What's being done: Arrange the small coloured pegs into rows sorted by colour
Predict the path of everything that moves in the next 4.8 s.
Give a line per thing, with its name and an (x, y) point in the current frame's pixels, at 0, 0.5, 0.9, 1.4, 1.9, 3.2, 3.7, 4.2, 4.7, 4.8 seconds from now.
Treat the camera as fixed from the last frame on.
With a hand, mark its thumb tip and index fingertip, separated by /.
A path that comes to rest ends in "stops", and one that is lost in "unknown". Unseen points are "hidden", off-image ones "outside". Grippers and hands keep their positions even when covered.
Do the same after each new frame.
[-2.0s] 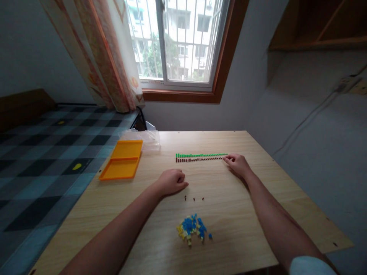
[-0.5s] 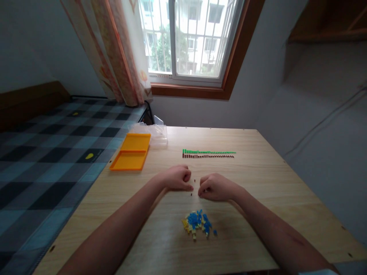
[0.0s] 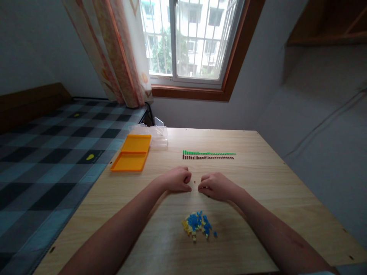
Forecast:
small brown peg: (209, 196) (209, 196) (209, 196) (209, 196) (207, 192) (238, 157) (236, 157) stops
small brown peg: (190, 191) (192, 181) stops
left hand: (189, 189)/(185, 184) (190, 181)/(184, 178) stops
right hand: (202, 190)/(201, 194) (202, 185)/(200, 185) (205, 184)/(203, 185) (206, 183)/(203, 185) (212, 191)/(207, 195) (238, 156)/(237, 155) (238, 157)/(236, 158) stops

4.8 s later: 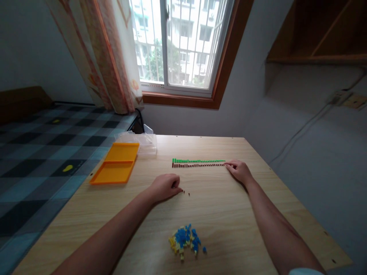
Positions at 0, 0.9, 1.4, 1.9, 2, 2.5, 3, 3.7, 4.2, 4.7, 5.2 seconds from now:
small brown peg: (189, 194) (191, 193) (227, 165) stops
small brown peg: (182, 190) (182, 190) (182, 190) (182, 190) (182, 190) (182, 190) (182, 190) (182, 191) (230, 164) (228, 163) (227, 164)
small brown peg: (184, 192) (184, 192) (184, 192) (184, 192) (184, 192) (184, 192) (184, 192) (183, 192) (231, 165) (229, 164) (228, 164)
right hand: (227, 165)/(224, 165) (194, 190)/(192, 194) (229, 165)/(227, 166) (228, 165)/(226, 165) (228, 165)/(226, 165) (229, 163)/(226, 163) (189, 190)/(187, 190) (184, 192)/(183, 193) (230, 163)/(229, 164) stops

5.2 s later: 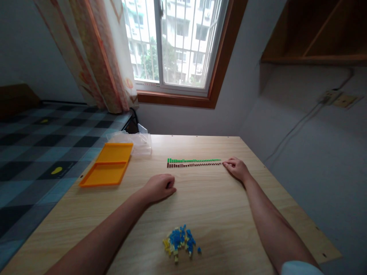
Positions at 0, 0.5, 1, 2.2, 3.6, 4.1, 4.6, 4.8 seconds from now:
left hand: (173, 190)/(168, 189) (173, 190)/(168, 190) (173, 190)/(168, 190) (173, 190)/(168, 189) (180, 214)/(172, 206) (181, 228)/(173, 214) (172, 232)/(168, 216) (171, 234)/(167, 217)
right hand: (224, 164)/(223, 164) (226, 163)/(224, 164) (225, 163)/(224, 164) (224, 163)/(223, 164) (192, 198)/(198, 204) (189, 222)/(197, 214) (178, 230)/(193, 223) (178, 233)/(192, 223)

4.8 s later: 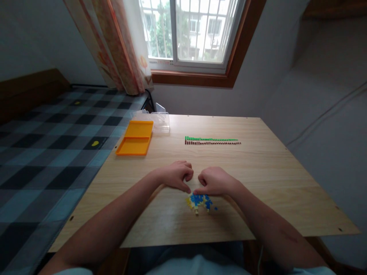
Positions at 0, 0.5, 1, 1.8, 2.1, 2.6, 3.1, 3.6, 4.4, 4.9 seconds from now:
bunch of small blue pegs: (198, 199) (199, 197) (200, 195) (199, 195) (200, 191) (199, 187) (199, 186) stops
left hand: (189, 194)/(185, 182) (194, 197)/(188, 184) (197, 195)/(189, 182) (194, 200)/(191, 182) (195, 200)/(192, 182) (197, 191)/(190, 182) (191, 193)/(189, 182) (192, 198)/(190, 183) (196, 185)/(190, 181) (198, 188)/(190, 182)
right hand: (195, 193)/(207, 189) (198, 187)/(211, 187) (205, 186)/(214, 185) (198, 189)/(210, 187) (201, 184)/(213, 185) (206, 189)/(215, 186) (204, 190)/(214, 188) (205, 193)/(214, 189) (203, 187)/(211, 186) (206, 182)/(215, 182)

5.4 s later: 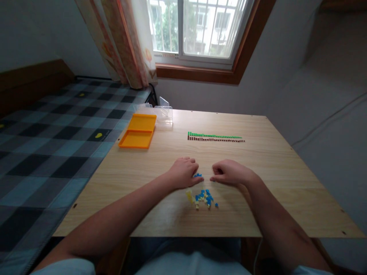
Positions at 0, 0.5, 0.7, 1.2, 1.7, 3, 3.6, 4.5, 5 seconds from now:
left hand: (203, 180)/(193, 176) (199, 180)/(190, 176) (198, 185)/(190, 177) (199, 197)/(193, 179) (197, 192)/(193, 179) (201, 183)/(194, 175) (202, 196)/(202, 173) (201, 195)/(203, 171) (197, 194)/(202, 172)
right hand: (212, 180)/(221, 178) (211, 179)/(220, 177) (207, 177)/(218, 177) (205, 190)/(216, 186) (206, 190)/(216, 187) (210, 183)/(220, 182) (207, 184)/(218, 184) (208, 189)/(216, 186) (206, 192)/(214, 189)

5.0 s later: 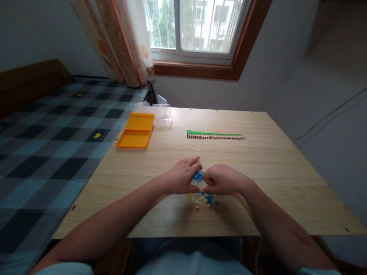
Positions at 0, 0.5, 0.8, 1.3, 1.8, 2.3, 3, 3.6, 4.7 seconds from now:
left hand: (198, 193)/(202, 171) (200, 192)/(201, 170) (199, 190)/(201, 170) (193, 185)/(200, 169) (197, 179)/(200, 168) (205, 190)/(207, 165) (207, 190)/(207, 161) (207, 197)/(210, 164) (206, 192)/(208, 166)
right hand: (206, 191)/(215, 188) (206, 184)/(216, 183) (207, 181)/(217, 182) (205, 194)/(213, 190) (207, 173)/(216, 176) (212, 190)/(220, 189) (208, 183)/(216, 183) (213, 191)/(220, 189) (210, 188)/(221, 187)

